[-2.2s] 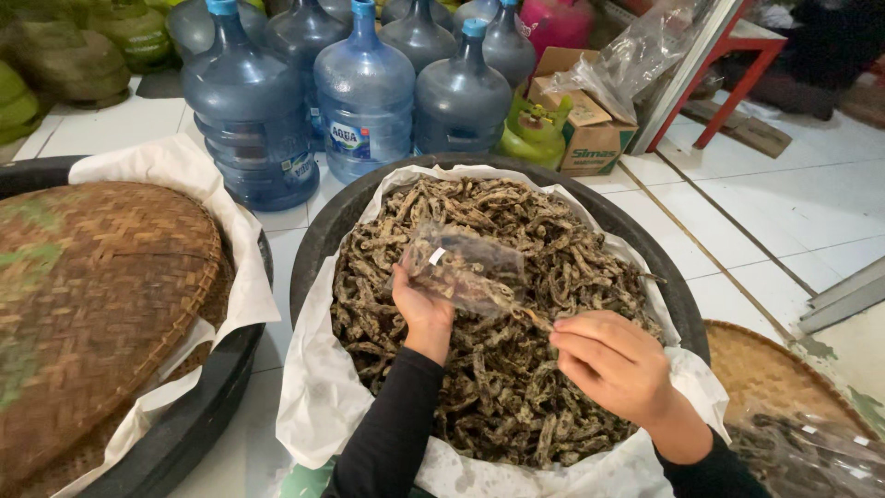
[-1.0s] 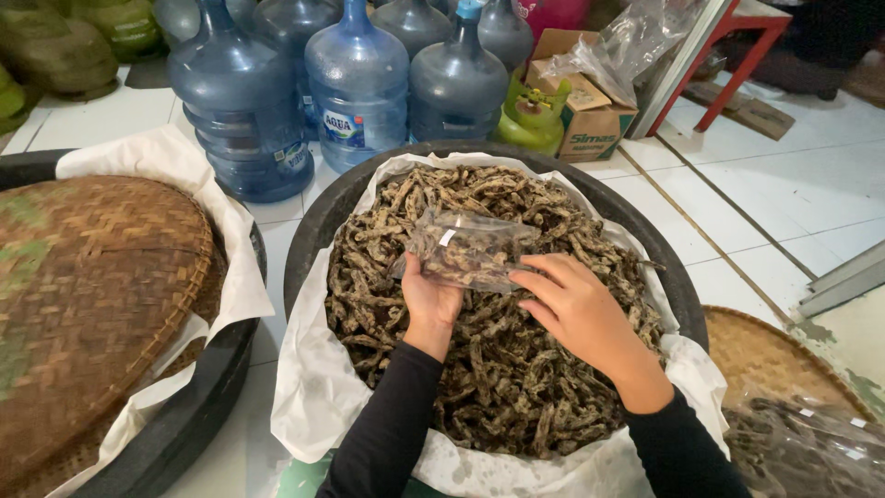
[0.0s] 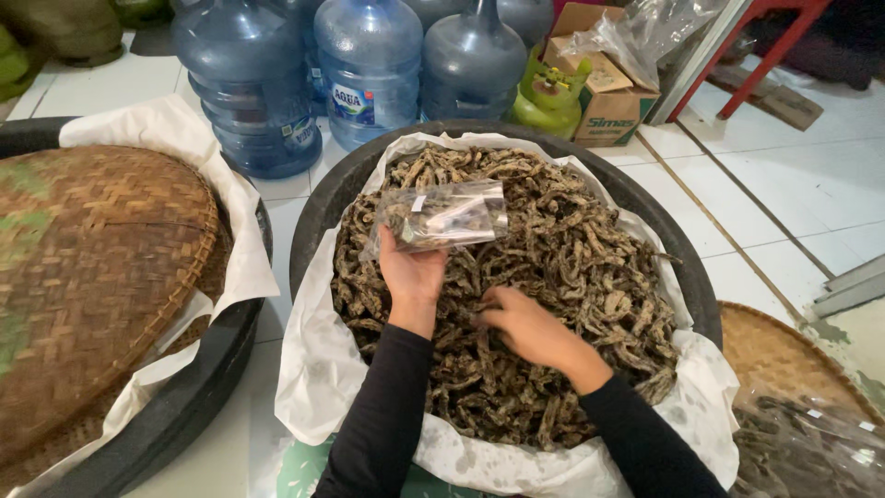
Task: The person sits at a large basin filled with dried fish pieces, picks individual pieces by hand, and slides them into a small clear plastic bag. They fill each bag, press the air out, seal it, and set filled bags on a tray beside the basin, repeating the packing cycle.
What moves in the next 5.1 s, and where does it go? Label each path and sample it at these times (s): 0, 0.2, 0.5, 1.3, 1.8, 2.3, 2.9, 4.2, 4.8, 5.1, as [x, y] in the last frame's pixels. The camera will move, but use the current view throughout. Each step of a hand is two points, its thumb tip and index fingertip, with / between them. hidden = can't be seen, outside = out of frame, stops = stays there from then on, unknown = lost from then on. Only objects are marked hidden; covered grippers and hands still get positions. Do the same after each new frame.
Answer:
small clear plastic bag: [440, 217] [446, 218] [456, 221] [512, 259] [464, 240] [453, 237] [463, 234] [502, 254] [453, 233] [475, 243]
left hand: [381, 225]/[408, 203] [388, 224]/[418, 204] [398, 223]/[428, 205] [470, 244]/[495, 237] [420, 235]/[444, 221] [405, 237]/[428, 217] [412, 235]/[440, 216] [466, 238]/[493, 232] [412, 230]/[438, 219] [438, 232]/[462, 223]
right hand: [502, 326]/[484, 316] [500, 321]/[489, 308] [492, 336]/[477, 322] [579, 264]/[582, 255] [542, 274]/[534, 258] [587, 255]/[585, 247] [552, 267]/[547, 250] [553, 279]/[550, 257] [531, 300]/[526, 276] [579, 283]/[599, 283]

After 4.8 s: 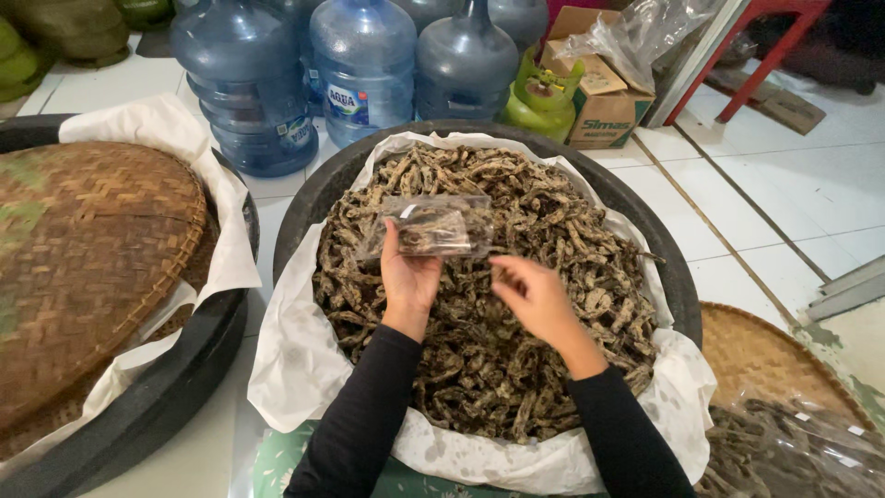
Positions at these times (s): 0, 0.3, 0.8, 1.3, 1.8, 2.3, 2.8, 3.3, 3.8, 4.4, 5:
small clear plastic bag: [429, 228] [449, 238] [459, 244] [491, 251] [879, 389] [755, 434] [755, 435] [787, 450] hidden hidden hidden
small clear plastic bag: hidden hidden hidden hidden hidden hidden hidden hidden hidden [541, 289] [496, 231]
left hand: [385, 224]/[412, 213] [410, 226]/[435, 217] [427, 231]/[454, 222] [489, 254]/[519, 248] [709, 389]/[686, 339] [241, 402]/[216, 392] [281, 356]/[255, 347] [250, 421]/[215, 415] [153, 474]/outside [503, 318]/[454, 242] [445, 206]/[462, 223]
right hand: [500, 293]/[496, 270] [538, 275]/[554, 274] [520, 286]/[515, 278] [525, 314]/[541, 261] [876, 471]/outside [754, 442]/[766, 411] [747, 429]/[756, 410] [851, 447]/[875, 422] [616, 343]/[627, 308] [596, 232]/[602, 202] [634, 242]/[660, 220]

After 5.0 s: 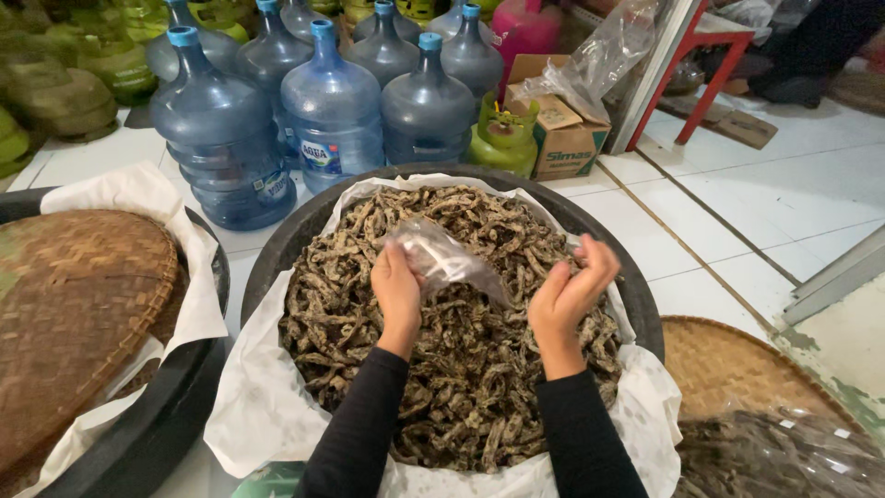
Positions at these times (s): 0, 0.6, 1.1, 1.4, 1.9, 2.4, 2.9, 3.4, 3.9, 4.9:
small clear plastic bag: [445, 260] [436, 246] [478, 272] [387, 266] [355, 244] [405, 250] [409, 257] [424, 266] [404, 257] [354, 247]
handful of dried fish pieces: hidden hidden hidden hidden hidden [467, 216] [448, 244] [457, 248] [425, 254] [347, 241]
left hand: [394, 240]/[412, 255] [460, 274]/[454, 235] [447, 275]/[437, 225] [362, 249]/[351, 211] [264, 263]/[292, 250] [319, 260]/[367, 257] [327, 276]/[383, 271] [350, 262]/[406, 254] [337, 270]/[400, 252] [300, 255]/[319, 228]
right hand: [564, 258]/[582, 234] [474, 271]/[475, 236] [458, 282]/[473, 228] [409, 326]/[390, 294] [424, 262]/[408, 238] [490, 237]/[491, 196] [463, 250]/[449, 220] [469, 241]/[459, 183] [418, 237]/[420, 220] [391, 259]/[394, 248]

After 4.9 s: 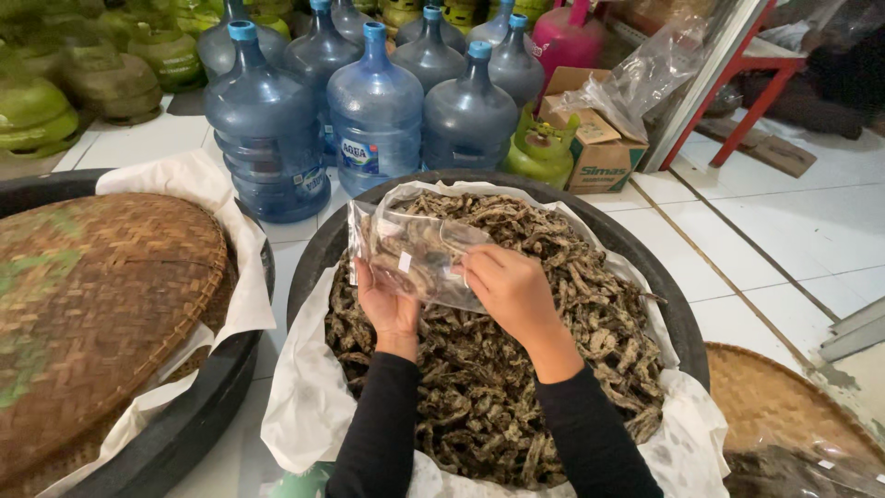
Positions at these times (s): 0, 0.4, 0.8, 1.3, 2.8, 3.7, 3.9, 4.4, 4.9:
small clear plastic bag: [418, 256] [433, 255] [440, 265] [440, 269] [441, 257] [429, 253] [423, 252] [415, 250] [430, 252]
left hand: [359, 258]/[379, 233] [386, 253]/[406, 229] [355, 253]/[372, 222] [363, 253]/[386, 224] [395, 268]/[408, 248] [380, 269]/[393, 249] [374, 268]/[387, 248] [369, 269]/[383, 248] [380, 269]/[396, 248]
right hand: [461, 272]/[466, 262] [437, 300]/[436, 244] [454, 298]/[437, 270] [447, 297]/[434, 264] [510, 247]/[513, 238] [523, 254]/[517, 231] [505, 300]/[492, 260] [477, 264]/[459, 248] [531, 220]/[543, 202]

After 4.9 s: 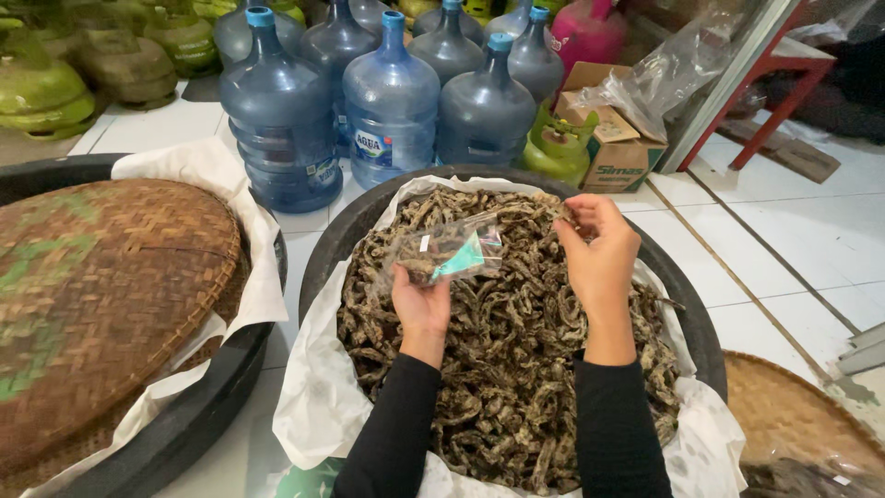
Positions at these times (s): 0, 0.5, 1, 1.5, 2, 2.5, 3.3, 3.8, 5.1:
small clear plastic bag: [445, 250] [459, 251] [459, 253] [463, 253] [476, 257] [418, 240] [431, 240] [441, 242] [421, 247]
left hand: [394, 266]/[410, 245] [408, 264]/[430, 243] [407, 263]/[427, 246] [409, 264]/[434, 243] [418, 264]/[445, 242] [369, 260]/[388, 236] [388, 262]/[410, 238] [396, 262]/[420, 238] [372, 259]/[398, 234]
right hand: [554, 223]/[567, 205] [553, 263]/[554, 248] [598, 347]/[589, 334] [626, 284]/[632, 277] [547, 288]/[538, 267] [457, 302]/[453, 267] [535, 244]/[534, 220] [489, 248]/[478, 207] [468, 286]/[456, 247]

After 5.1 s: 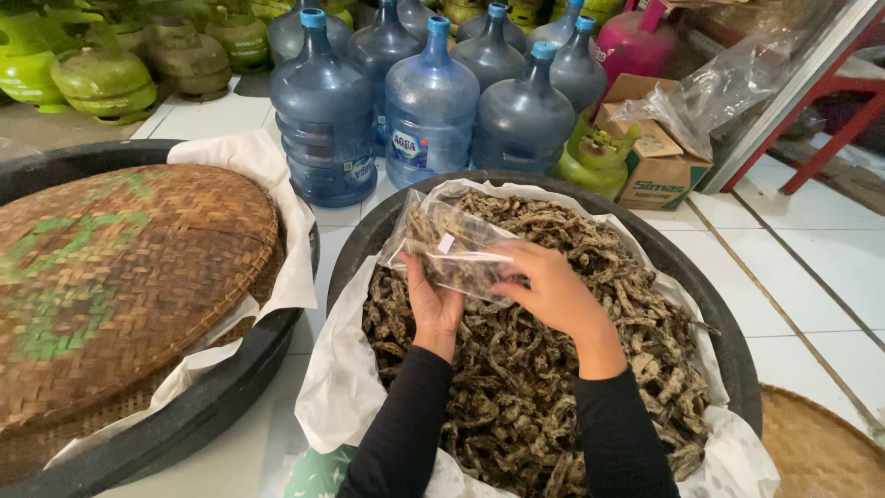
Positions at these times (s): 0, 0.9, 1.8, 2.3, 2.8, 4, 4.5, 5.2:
small clear plastic bag: [449, 249] [444, 248] [470, 253] [562, 310] outside outside hidden hidden
left hand: [400, 257]/[428, 235] [417, 250]/[429, 238] [438, 256]/[453, 245] [545, 319]/[570, 317] [568, 360]/[577, 317] [267, 389]/[244, 380] [202, 444]/[176, 440] [237, 427]/[198, 424]
right hand: [495, 291]/[485, 251] [494, 259]/[479, 244] [508, 244]/[522, 242] [587, 384]/[601, 329] outside outside [650, 380]/[661, 355] [591, 308]/[593, 297]

